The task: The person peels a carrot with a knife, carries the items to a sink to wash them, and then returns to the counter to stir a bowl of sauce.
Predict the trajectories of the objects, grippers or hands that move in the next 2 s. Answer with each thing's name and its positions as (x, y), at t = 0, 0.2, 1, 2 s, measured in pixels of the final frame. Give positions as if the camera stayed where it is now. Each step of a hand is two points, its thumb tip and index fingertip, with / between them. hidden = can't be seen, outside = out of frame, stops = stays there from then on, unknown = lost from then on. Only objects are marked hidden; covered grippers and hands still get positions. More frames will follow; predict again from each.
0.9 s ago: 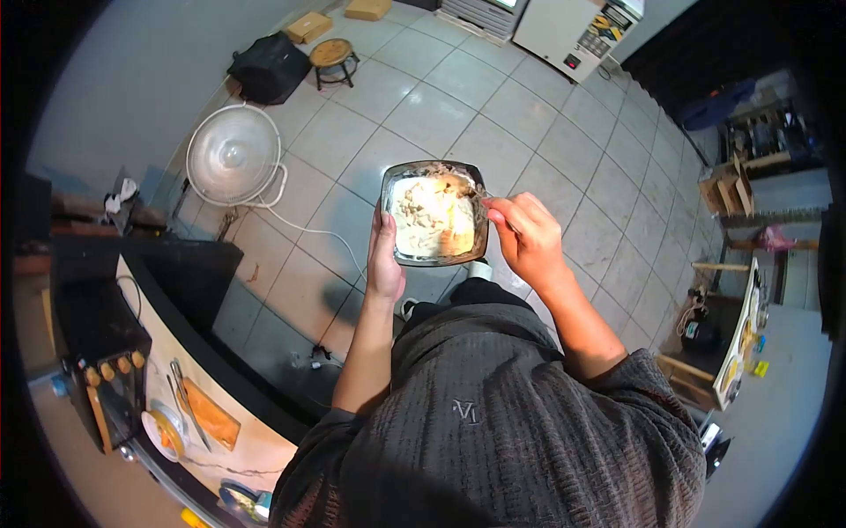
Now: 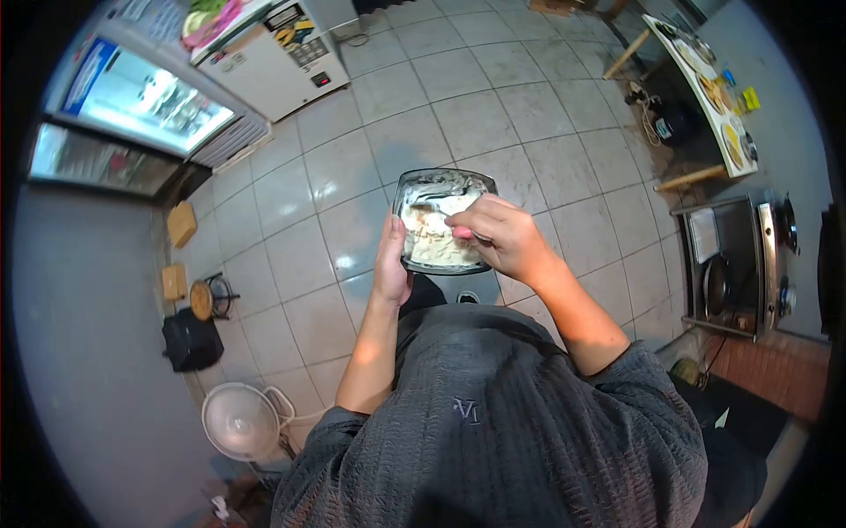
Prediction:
square glass bowl of white sauce: (444, 222) (451, 168) (620, 157) (749, 221)
metal spoon: (446, 218) (457, 146) (658, 168) (752, 248)
left hand: (394, 220)/(410, 201) (408, 152)/(423, 143) (611, 120)/(617, 131) (751, 196)/(748, 208)
right hand: (459, 235)/(457, 224) (473, 168)/(473, 163) (668, 184)/(664, 182) (751, 256)/(748, 260)

